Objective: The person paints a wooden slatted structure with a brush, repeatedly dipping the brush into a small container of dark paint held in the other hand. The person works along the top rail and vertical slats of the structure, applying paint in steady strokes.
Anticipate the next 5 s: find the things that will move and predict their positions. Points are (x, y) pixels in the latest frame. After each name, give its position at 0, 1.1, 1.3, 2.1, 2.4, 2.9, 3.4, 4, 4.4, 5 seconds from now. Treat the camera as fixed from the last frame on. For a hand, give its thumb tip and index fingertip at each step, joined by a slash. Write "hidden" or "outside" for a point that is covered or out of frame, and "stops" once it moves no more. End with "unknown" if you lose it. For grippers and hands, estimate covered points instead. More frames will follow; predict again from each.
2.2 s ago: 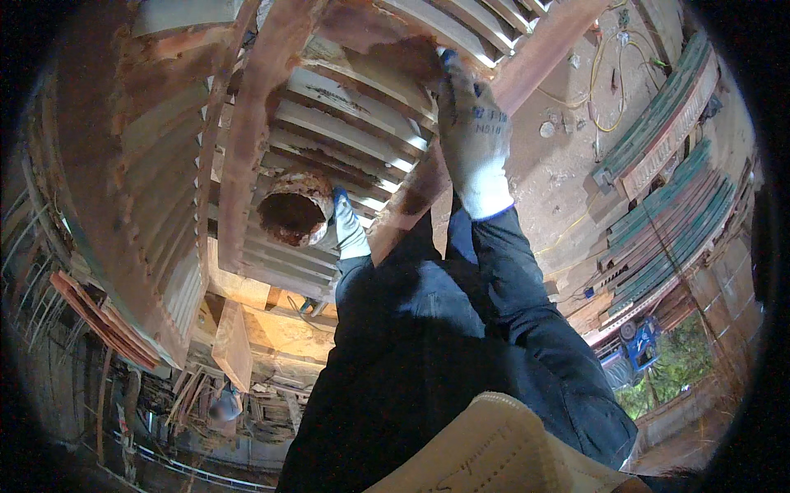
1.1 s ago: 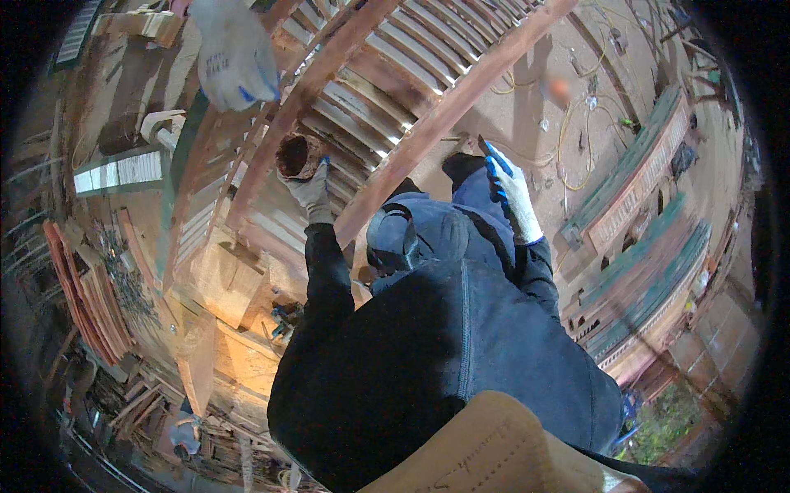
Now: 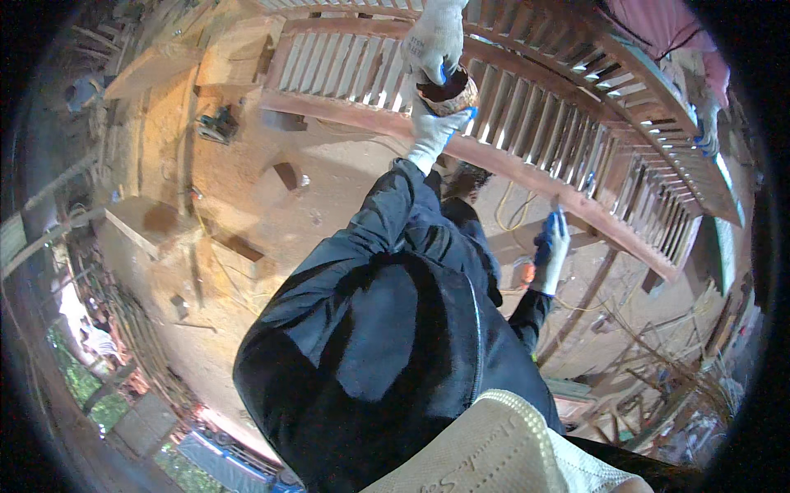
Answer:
small round container crusted with brown paste: (449, 94) (484, 74) (468, 51) (508, 66) (533, 119) (529, 127) (515, 117) (430, 120) (417, 58) (427, 59)
small flat putty knife applicator: (555, 206) (570, 151) (595, 165) (595, 161) (598, 161) (570, 146) (544, 134) (549, 166) (508, 76) (488, 72)
left hand: (462, 105)/(432, 78) (460, 64)/(475, 60) (474, 67)/(450, 43) (535, 98)/(478, 49) (538, 141)/(521, 88) (530, 149)/(523, 107) (523, 141)/(497, 87) (452, 135)/(407, 109) (444, 77)/(402, 49) (453, 78)/(405, 51)
right hand: (554, 215)/(555, 201) (569, 162)/(572, 151) (594, 173)/(592, 162) (598, 170)/(593, 158) (602, 170)/(607, 149) (534, 150)/(529, 138) (562, 143)/(551, 135) (557, 176)/(550, 171) (517, 93)/(517, 79) (495, 86)/(492, 73)

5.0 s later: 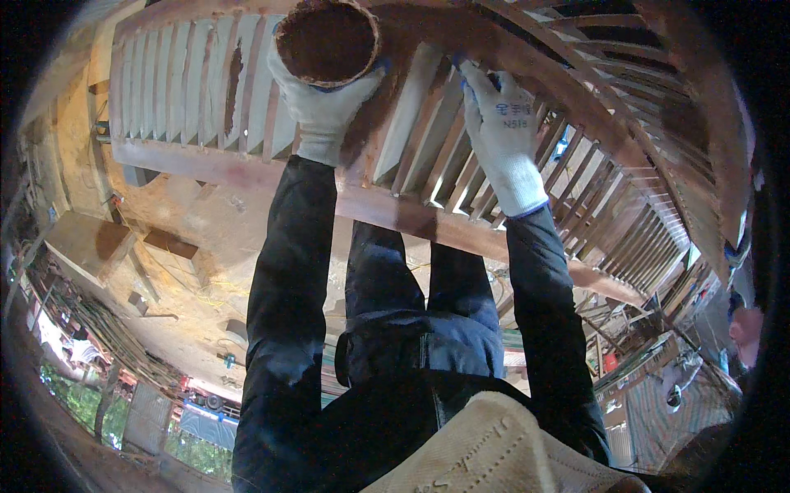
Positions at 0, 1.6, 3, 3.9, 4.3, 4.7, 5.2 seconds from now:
small round container crusted with brown paste: (327, 42) (314, 48) (318, 46) (306, 44) stops
small flat putty knife applicator: (454, 59) (482, 69) (459, 61) (511, 81) (509, 86) (503, 81) (521, 80)
left hand: (382, 72)/(281, 33) (372, 78)/(269, 41) (379, 76)/(279, 33) (369, 71)/(276, 31) (360, 67)/(263, 30) stops
right hand: (464, 89)/(461, 61) (488, 108)/(491, 78) (466, 90)/(468, 61) (506, 120)/(513, 91) (509, 123)/(515, 94) (504, 119)/(508, 86) (524, 118)/(529, 86)

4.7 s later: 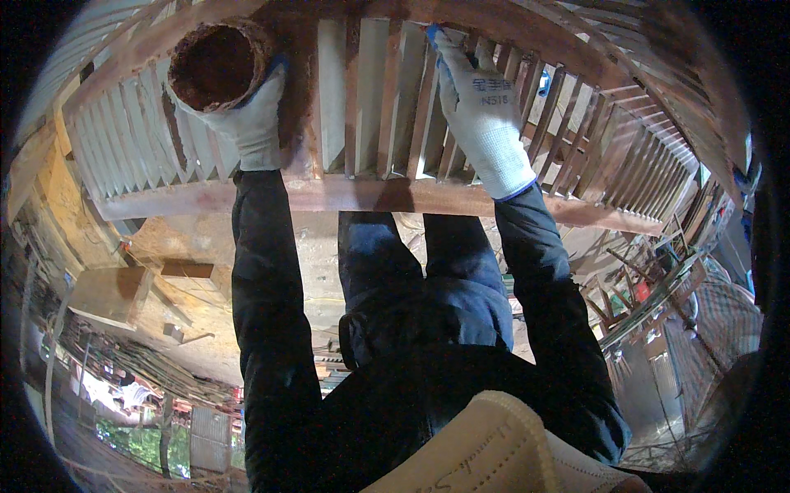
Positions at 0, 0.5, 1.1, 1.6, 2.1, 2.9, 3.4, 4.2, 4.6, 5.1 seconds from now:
small flat putty knife applicator: (430, 30) (451, 22) (448, 52) (470, 31) (474, 39) (467, 30) (493, 34) (472, 30) (479, 30) (465, 41)
left hand: (280, 68)/(178, 73) (283, 65)/(178, 71) (290, 63)/(212, 46) (270, 60)/(191, 59) (266, 62)/(180, 69) (272, 60)/(182, 66) (280, 62)/(188, 63) (268, 57)/(188, 63) stops
right hand: (443, 69)/(436, 33) (467, 62)/(462, 25) (470, 92)/(463, 55) (476, 74)/(475, 40) (488, 77)/(485, 45) (500, 63)/(481, 32) (517, 70)/(506, 36) (498, 70)/(480, 38) (491, 75)/(484, 38) (480, 85)/(475, 47)

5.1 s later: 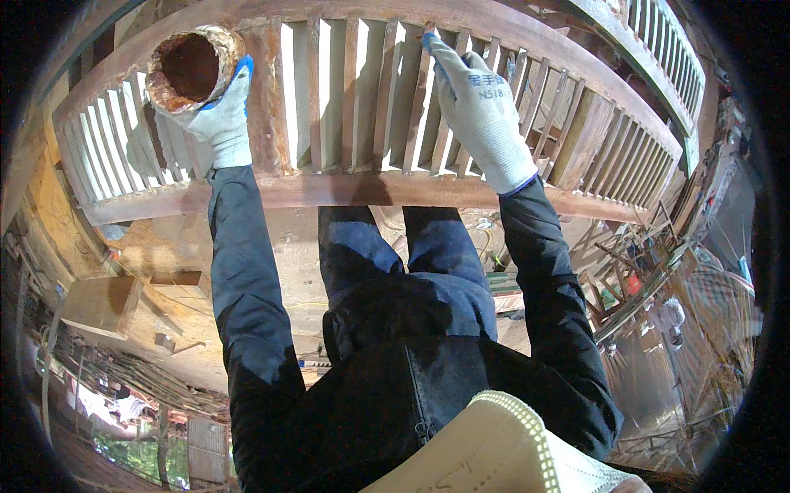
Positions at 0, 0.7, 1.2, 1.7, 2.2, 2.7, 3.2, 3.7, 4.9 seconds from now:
small flat putty knife applicator: (427, 33) (483, 40) (469, 35) (460, 38) (460, 29) (461, 44) (456, 29) (456, 29) (486, 117)
left hand: (241, 62)/(170, 68) (232, 66)/(173, 67) (228, 68)/(168, 71) (233, 62)/(165, 69) (223, 68)/(170, 71) (225, 68)/(173, 70) (230, 65)/(168, 70) (233, 65)/(172, 65) (227, 59)/(175, 60)
right hand: (444, 75)/(437, 39) (493, 74)/(492, 52) (475, 75)/(477, 47) (465, 78)/(470, 43) (473, 66)/(476, 34) (476, 77)/(469, 49) (495, 74)/(482, 34) (499, 62)/(481, 32) (504, 133)/(482, 117)

